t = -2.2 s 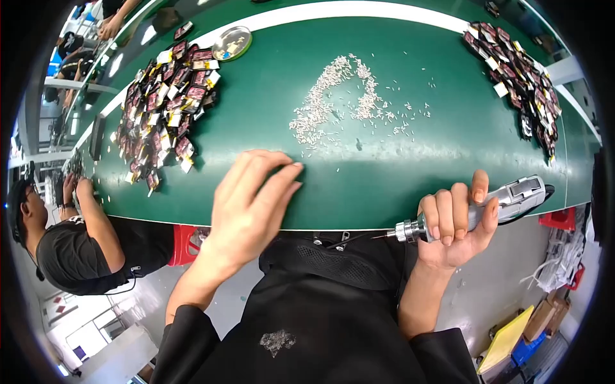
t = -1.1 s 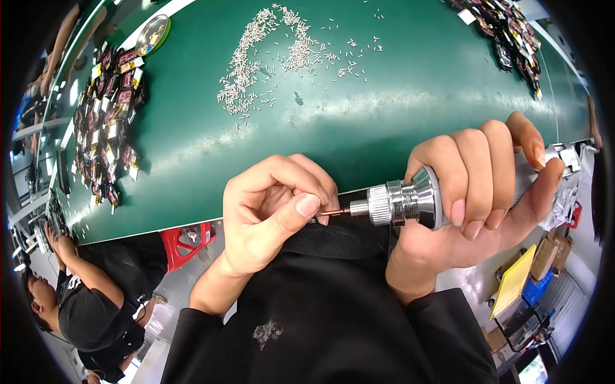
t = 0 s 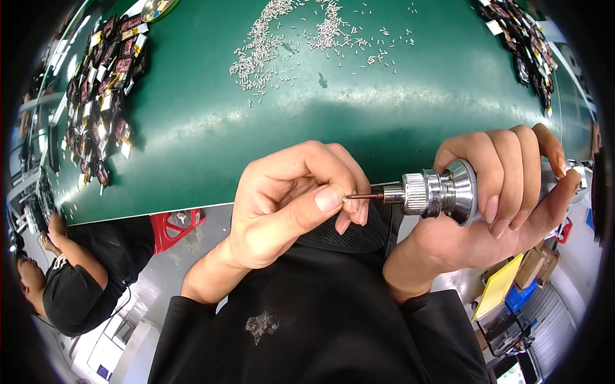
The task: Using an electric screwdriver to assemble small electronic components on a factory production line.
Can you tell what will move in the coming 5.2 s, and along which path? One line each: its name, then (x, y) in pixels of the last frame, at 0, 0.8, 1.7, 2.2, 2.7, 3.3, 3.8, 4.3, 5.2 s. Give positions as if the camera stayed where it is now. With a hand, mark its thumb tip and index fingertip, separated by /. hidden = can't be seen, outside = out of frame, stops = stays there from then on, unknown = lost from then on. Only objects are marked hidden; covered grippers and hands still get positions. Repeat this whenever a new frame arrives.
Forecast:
silver electric screwdriver: (490, 187) (488, 183) (499, 185) (494, 190) (494, 191) (488, 173) (485, 144) (485, 143) (338, 222)
black module with red circuit board: hidden hidden hidden hidden hidden hidden (48, 73) (78, 76) (229, 163)
tiny silver screw: (345, 197) (347, 193) (351, 182) (354, 188) (359, 174) (364, 163) (382, 136) (373, 150) (224, 256)
left hand: (331, 192)/(346, 200) (339, 179)/(343, 201) (337, 176)/(341, 183) (342, 180)/(352, 185) (346, 171)/(355, 178) (353, 166)/(364, 153) (62, 101)/(67, 96) (78, 76)/(72, 79) (241, 172)/(240, 151)
right hand: (574, 181)/(559, 169) (571, 169)/(553, 163) (573, 175)/(558, 174) (571, 183)/(556, 177) (572, 193)/(556, 180) (559, 163)/(545, 160) (520, 122)/(511, 122) (512, 122)/(501, 120) (326, 205)/(316, 207)

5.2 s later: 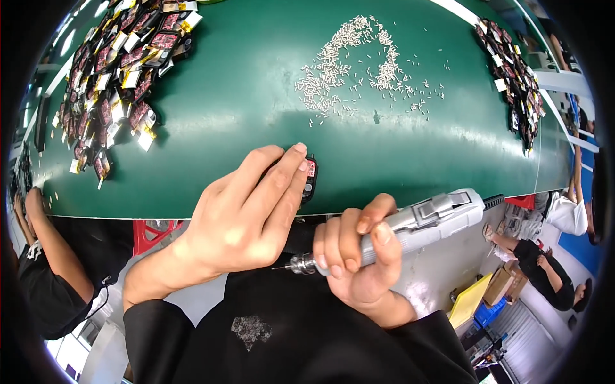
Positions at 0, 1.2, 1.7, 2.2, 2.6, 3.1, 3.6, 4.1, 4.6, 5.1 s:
silver electric screwdriver: (389, 237) (418, 168) (391, 164) (490, 183) (475, 179) (476, 188) (476, 195) (489, 211) (482, 214) (480, 182)
black module with red circuit board: (307, 179) (306, 180) (302, 186) (258, 199) (96, 109) hidden hidden hidden hidden hidden
tiny silver screw: (273, 269) (316, 177) hidden hidden hidden hidden hidden hidden hidden hidden
tiny silver screw: hidden hidden hidden hidden hidden (297, 74) (291, 84) (369, 217) (371, 213) (365, 191)
left hand: (284, 185)/(294, 165) (287, 205)/(302, 178) (280, 221)/(296, 185) (239, 204)/(246, 168) (103, 111)/(96, 81) (279, 89)/(290, 75) (274, 95)/(286, 87) (364, 211)/(369, 212) (366, 208)/(364, 209) (181, 150)/(195, 117)
right hand: (380, 223)/(368, 224) (530, 162)/(465, 150) (502, 146)/(417, 157) (513, 198)/(482, 154) (500, 164)/(487, 164) (496, 174)/(486, 175) (496, 179)/(487, 181) (550, 202)/(541, 195) (541, 207)/(529, 199) (525, 169)/(517, 167)

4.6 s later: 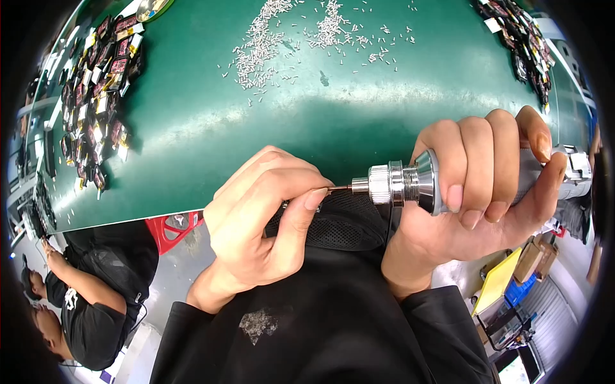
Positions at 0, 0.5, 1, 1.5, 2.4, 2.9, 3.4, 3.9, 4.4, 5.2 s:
silver electric screwdriver: (476, 179) (476, 136) (468, 125) (476, 137) (367, 204) (448, 196) (394, 125) (324, 109) (493, 142) (477, 145)
black module with red circuit board: hidden hidden (62, 82) (67, 52) (292, 161) (300, 165) (302, 166) (296, 161) (85, 156) hidden
tiny silver screw: (328, 189) (321, 164) (343, 151) (352, 164) (315, 185) (282, 204) (269, 149) hidden hidden hidden
left hand: (321, 184)/(318, 186) (119, 156)/(135, 124) (65, 88)/(52, 96) (67, 66)/(66, 59) (263, 174)/(269, 149) (266, 192)/(272, 156) (272, 190)/(273, 155) (273, 191)/(270, 159) (97, 160)/(79, 136) (190, 69)/(190, 67)
right hand: (566, 164)/(547, 149) (537, 113)/(524, 109) (487, 100)/(475, 102) (498, 111)/(487, 117) (335, 194)/(331, 184) (543, 215)/(489, 177) (529, 81)/(430, 96) (372, 52)/(327, 96) (537, 131)/(509, 110) (500, 127)/(482, 125)

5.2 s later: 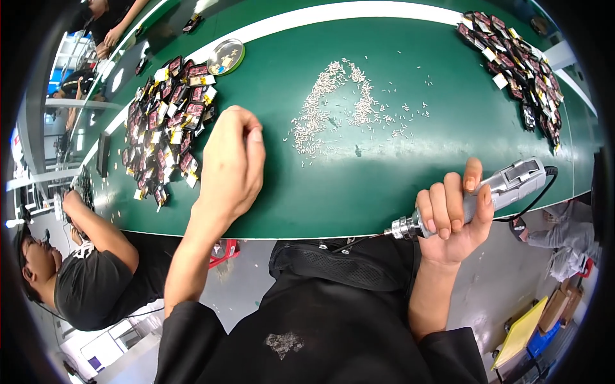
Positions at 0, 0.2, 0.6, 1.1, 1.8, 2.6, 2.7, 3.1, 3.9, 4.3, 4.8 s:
silver electric screwdriver: (468, 203) (465, 202) (458, 217) (455, 213) (463, 211) (472, 187) (468, 186) (465, 189) (470, 228) (428, 252) (424, 243)
black module with red circuit board: hidden hidden hidden hidden hidden (118, 86) (118, 86) (123, 84) (349, 221) (360, 213) (365, 215)
tiny silver screw: hidden (303, 183) (337, 225) (343, 223) (364, 223) (379, 207) (376, 205) (366, 208) (372, 243) (340, 272) (353, 243)
left hand: (256, 132)/(257, 131) (288, 179)/(291, 182) (331, 219)/(339, 221) (337, 217)/(347, 227) (357, 222)/(352, 224) (104, 120)/(107, 123) (114, 110)/(108, 115) (128, 85)/(122, 88) (322, 231)/(345, 208) (340, 222)/(353, 199) (338, 233)/(354, 206)
right hand: (489, 185)/(472, 186) (496, 177)/(478, 178) (535, 192)/(509, 187) (532, 185)/(508, 180) (528, 188)/(503, 182) (493, 159)/(484, 161) (488, 156)/(477, 155) (487, 167)/(475, 167) (501, 204)/(489, 205) (434, 237)/(423, 237) (414, 241)/(406, 237)

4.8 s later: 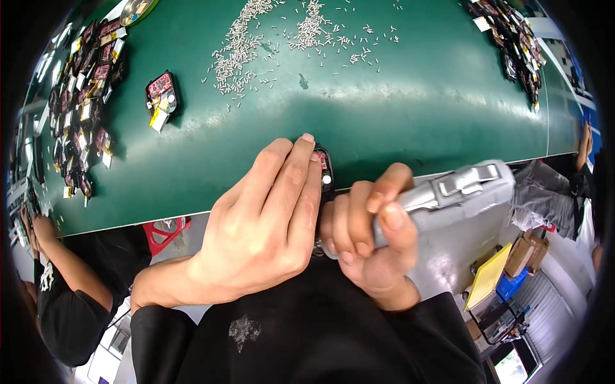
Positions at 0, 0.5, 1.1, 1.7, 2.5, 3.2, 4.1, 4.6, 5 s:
silver electric screwdriver: (413, 206) (459, 158) (425, 155) (485, 177) (470, 155) (474, 163) (477, 207) (494, 170) (466, 137)
tiny silver screw: (314, 212) (329, 164) hidden hidden hidden hidden hidden hidden hidden
tiny silver screw: hidden hidden hidden hidden hidden (258, 137) (314, 191) (326, 171) (336, 156)
left hand: (290, 195)/(308, 158) (286, 201)/(308, 163) (296, 194)/(311, 162) (293, 204)/(308, 164) (197, 102)/(200, 75) (241, 134)/(243, 129) (304, 178)/(312, 197) (202, 136)/(232, 108) unknown
right hand: (400, 205)/(387, 199) (570, 158)/(520, 131) (560, 135)/(466, 133) (465, 221)/(432, 159) (500, 138)/(471, 135) (504, 140)/(484, 143) (568, 215)/(557, 197) (564, 153)/(547, 149) (491, 110)/(478, 116)

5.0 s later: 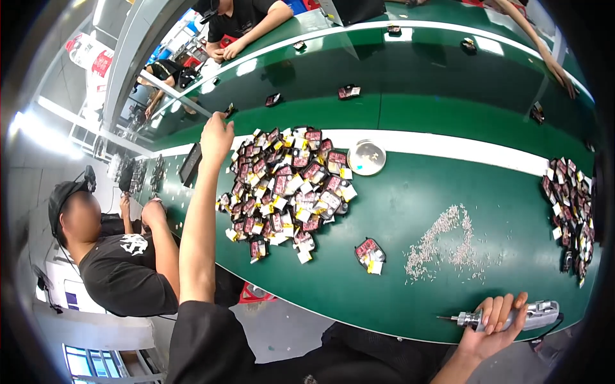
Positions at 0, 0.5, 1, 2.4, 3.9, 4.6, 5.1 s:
silver electric screwdriver: (507, 318) (509, 312) (501, 308) (463, 348) (481, 328) (513, 333) (508, 330)
black module with red circuit board: (230, 109) (224, 114) (327, 154) (440, 322) (439, 323) (260, 210) hidden
left hand: (229, 121)/(223, 117) (230, 115)/(219, 114) (310, 164)/(334, 139) (418, 326)/(435, 312) (411, 331)/(432, 316) (266, 223)/(261, 202) (390, 248)/(398, 241)
right hand: (528, 301)/(518, 305) (524, 307)/(516, 305) (524, 298)/(513, 299) (459, 339)/(448, 340) (511, 328)/(487, 321) (528, 332)/(519, 323) (523, 322)/(510, 320)

